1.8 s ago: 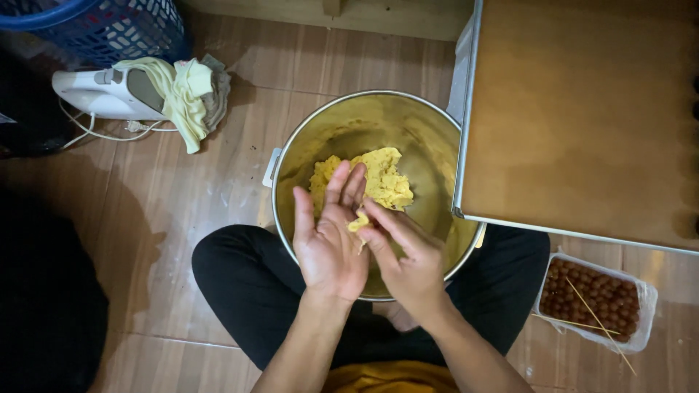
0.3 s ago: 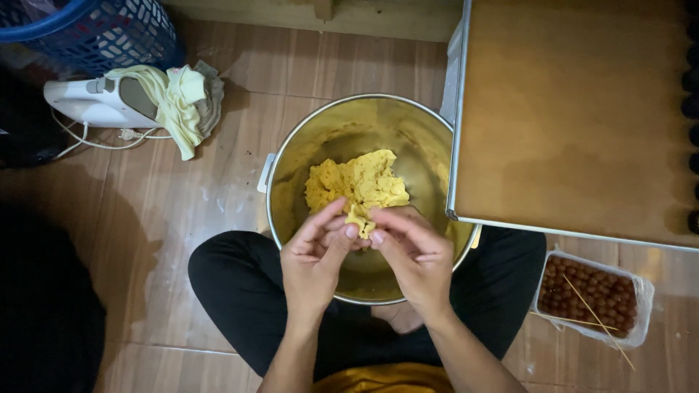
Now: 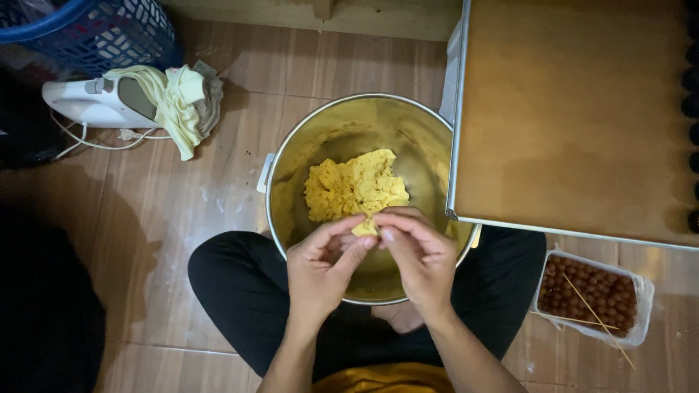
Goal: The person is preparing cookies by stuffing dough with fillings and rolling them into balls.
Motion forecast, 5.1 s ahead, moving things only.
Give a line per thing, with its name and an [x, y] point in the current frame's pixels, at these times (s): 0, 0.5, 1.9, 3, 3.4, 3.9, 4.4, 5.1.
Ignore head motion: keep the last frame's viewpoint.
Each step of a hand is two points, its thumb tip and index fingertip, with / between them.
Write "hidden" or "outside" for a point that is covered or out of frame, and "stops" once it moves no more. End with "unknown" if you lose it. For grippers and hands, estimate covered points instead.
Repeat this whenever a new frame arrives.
small yellow dough ball: [365, 228] [367, 225] [375, 241] [372, 244] [375, 243] [380, 244] [374, 248] [373, 251]
left hand: [368, 244]/[362, 219] [372, 242]/[362, 203] [387, 263]/[384, 223] [384, 259]/[381, 223] [381, 259]/[380, 220] [388, 262]/[391, 222] [388, 269]/[390, 220] [387, 270]/[383, 233]
right hand: [386, 231]/[378, 220] [381, 247]/[367, 222] [378, 244]/[373, 194] [393, 239]/[379, 193] [377, 249]/[382, 193] [399, 236]/[385, 194] [390, 248]/[383, 195] [378, 255]/[378, 196]

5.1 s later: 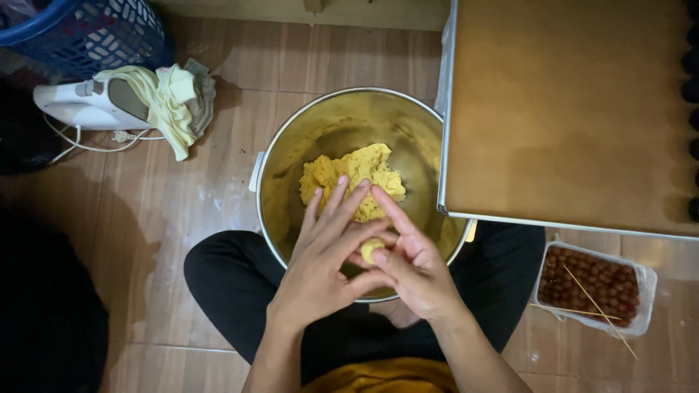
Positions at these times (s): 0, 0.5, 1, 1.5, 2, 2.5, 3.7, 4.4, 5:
small yellow dough ball: [371, 250] [371, 249] [373, 253] [372, 245] [364, 240] [383, 269] hidden [347, 253] [373, 258]
left hand: [386, 268]/[381, 231] [382, 268]/[386, 230] [387, 280]/[385, 233] [377, 266]/[376, 231] [372, 260]/[364, 225] [415, 307]/[395, 204] [402, 350]/[430, 287] [443, 158]/[441, 132] [471, 169]/[459, 135]
right hand: [376, 254]/[375, 194] [385, 246]/[378, 194] [382, 255]/[378, 191] [391, 238]/[379, 195] [399, 232]/[382, 205] [411, 252]/[377, 201] [368, 197]/[296, 200] [350, 211]/[327, 218] [356, 208]/[317, 212]

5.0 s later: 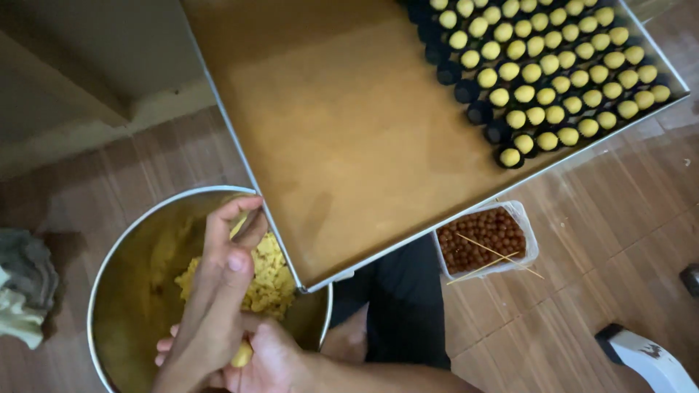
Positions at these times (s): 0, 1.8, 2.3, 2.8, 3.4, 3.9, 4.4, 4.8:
left hand: [254, 246]/[264, 201] outside/[354, 331] outside/[343, 314] outside/[366, 322] outside/[315, 310] outside/[405, 392] outside/[375, 345] outside/[241, 291]
right hand: [223, 302]/[180, 331] [252, 322]/[194, 326] [260, 290]/[178, 303] [318, 376]/[331, 279] [284, 306]/[220, 288] [249, 286]/[163, 353] [238, 300]/[155, 370] [279, 264]/[204, 322]

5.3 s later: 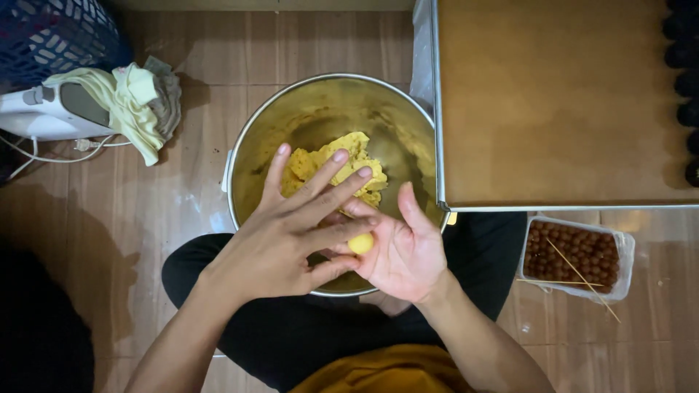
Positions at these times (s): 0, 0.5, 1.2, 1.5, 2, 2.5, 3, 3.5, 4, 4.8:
small yellow dough ball: [360, 242] [377, 271] hidden hidden hidden hidden hidden hidden hidden [377, 245]
left hand: [358, 269]/[371, 234] [407, 293]/[432, 229] [445, 323]/[477, 253] [436, 366]/[500, 307] [427, 325]/[488, 248] [430, 357]/[494, 295] [455, 304]/[492, 238] [442, 333]/[503, 270] [445, 297]/[490, 220] [409, 269]/[437, 178]
right hand: [408, 184]/[329, 196] [398, 187]/[303, 198] [373, 204]/[281, 231] [386, 195]/[288, 220] [402, 181]/[320, 186] [423, 175]/[316, 181] [424, 238]/[323, 203] [440, 177]/[333, 178] [424, 211]/[320, 200] [403, 204]/[340, 199]

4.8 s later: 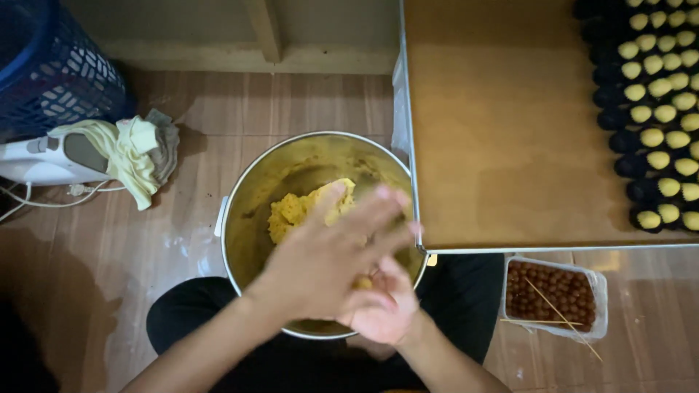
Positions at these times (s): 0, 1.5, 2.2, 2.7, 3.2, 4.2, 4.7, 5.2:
small yellow dough ball: [364, 282] [690, 192] [658, 198] stops
left hand: [393, 306]/[414, 221] [293, 253]/[296, 217] [290, 255]/[295, 222] [290, 245]/[298, 216] [233, 238]/[254, 182] [251, 227]/[264, 196] [238, 222]/[243, 192] [306, 242]/[306, 212]
right hand: [387, 246]/[329, 242] [660, 206]/[666, 178] [668, 206]/[670, 187] [615, 365]/[576, 324] [305, 279]/[298, 262] [298, 212]/[298, 215] [281, 211]/[285, 203] [317, 222]/[312, 217]

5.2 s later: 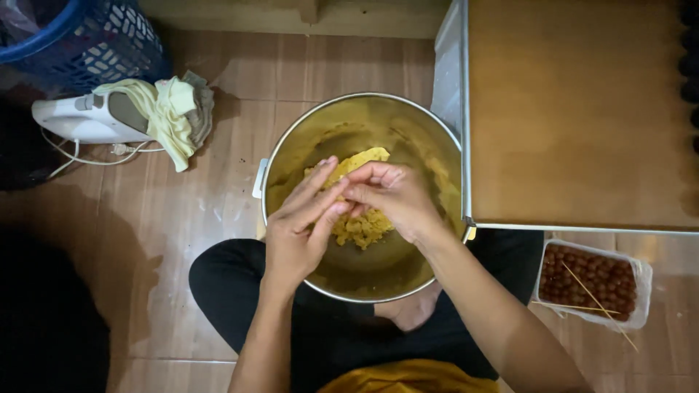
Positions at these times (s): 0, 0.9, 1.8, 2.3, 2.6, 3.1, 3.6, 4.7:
small yellow dough piece: [342, 199] [346, 187] [345, 196] [324, 191] [328, 196] hidden hidden hidden
left hand: [341, 207]/[342, 177] [333, 202]/[327, 177] [354, 217]/[333, 169] [329, 199]/[325, 172] [327, 205]/[330, 174] [436, 308]/[459, 249] [430, 331]/[448, 253] [438, 310]/[466, 237]
right hand: [350, 189]/[345, 184] [364, 183]/[351, 180] [363, 188]/[351, 186] [359, 208]/[338, 192] [373, 190]/[350, 166] [405, 185]/[323, 177] [396, 219]/[317, 217] [427, 197]/[338, 193]

